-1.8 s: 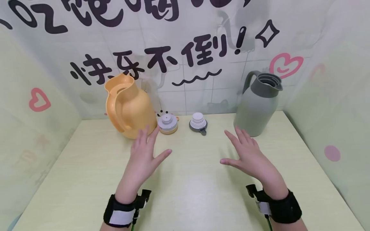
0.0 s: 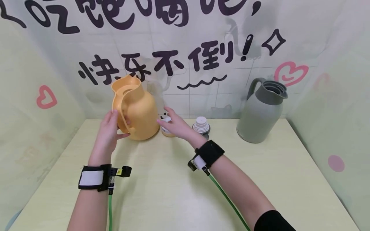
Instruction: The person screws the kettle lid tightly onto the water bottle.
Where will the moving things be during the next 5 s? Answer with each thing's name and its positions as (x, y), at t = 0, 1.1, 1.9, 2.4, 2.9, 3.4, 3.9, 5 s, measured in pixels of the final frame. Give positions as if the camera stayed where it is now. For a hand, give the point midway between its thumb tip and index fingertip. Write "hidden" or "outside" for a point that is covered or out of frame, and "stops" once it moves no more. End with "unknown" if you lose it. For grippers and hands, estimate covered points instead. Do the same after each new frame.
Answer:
orange thermos kettle: (136, 110) (135, 111) (133, 112) (128, 112) (133, 111) (152, 116) (178, 126) (202, 148)
left hand: (115, 109) (119, 110) (118, 110) (116, 112) (124, 114) (148, 127) (178, 146) (207, 172)
right hand: (156, 113) (146, 111) (143, 112) (140, 111) (149, 110) (170, 119) (195, 130) (217, 154)

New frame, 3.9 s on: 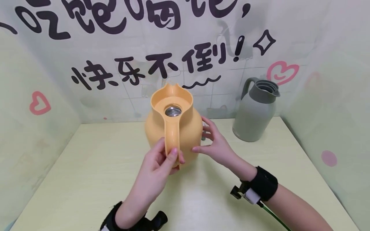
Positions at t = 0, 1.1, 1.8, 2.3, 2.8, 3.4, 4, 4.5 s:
orange thermos kettle: (173, 128) (199, 149) (200, 152) stops
left hand: (175, 149) (204, 173) (208, 179) (209, 178) (209, 180) (209, 182) (196, 182) (160, 130)
right hand: (191, 132) (213, 154) (215, 156) (215, 157) (215, 157) (215, 157) (219, 163) (210, 177)

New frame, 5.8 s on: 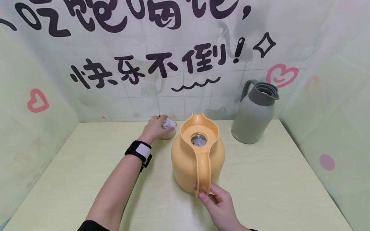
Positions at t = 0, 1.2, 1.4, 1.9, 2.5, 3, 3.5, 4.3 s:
orange and white kettle lid: (168, 129) (168, 129) (168, 129) (168, 129) (165, 127) (164, 120) (164, 114) (170, 101)
left hand: (165, 122) (168, 125) (167, 126) (166, 127) (162, 124) (160, 117) (158, 110) (160, 98)

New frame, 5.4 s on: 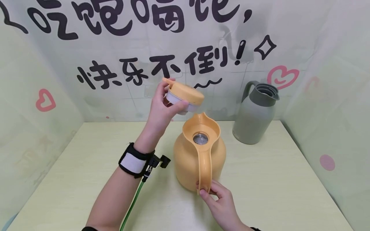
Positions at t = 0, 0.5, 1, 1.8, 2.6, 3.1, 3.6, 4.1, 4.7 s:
orange and white kettle lid: (185, 98) (191, 103) (197, 113) (201, 123) (202, 125) (202, 127) stops
left hand: (176, 91) (180, 99) (187, 112) (191, 123) (191, 127) (192, 128) (192, 128) (191, 128) (184, 122)

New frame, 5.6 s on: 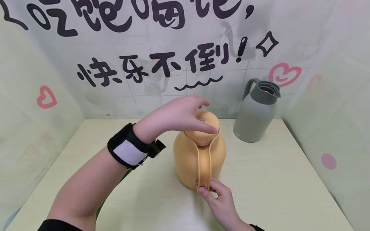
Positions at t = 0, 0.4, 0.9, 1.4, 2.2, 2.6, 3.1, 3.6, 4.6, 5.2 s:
left hand: (206, 117) (202, 127) (200, 129) (201, 129) (201, 127) (209, 119) (211, 119) (208, 127) (205, 131) (202, 133)

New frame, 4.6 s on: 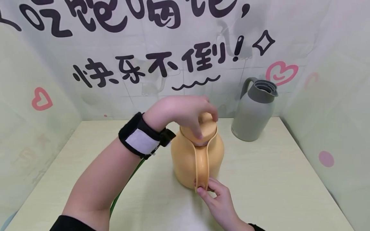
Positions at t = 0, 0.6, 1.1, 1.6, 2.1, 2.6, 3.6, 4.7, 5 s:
left hand: (202, 131) (199, 133) (201, 131) (204, 115) (202, 126) (200, 129) (201, 129) (208, 111) (201, 123)

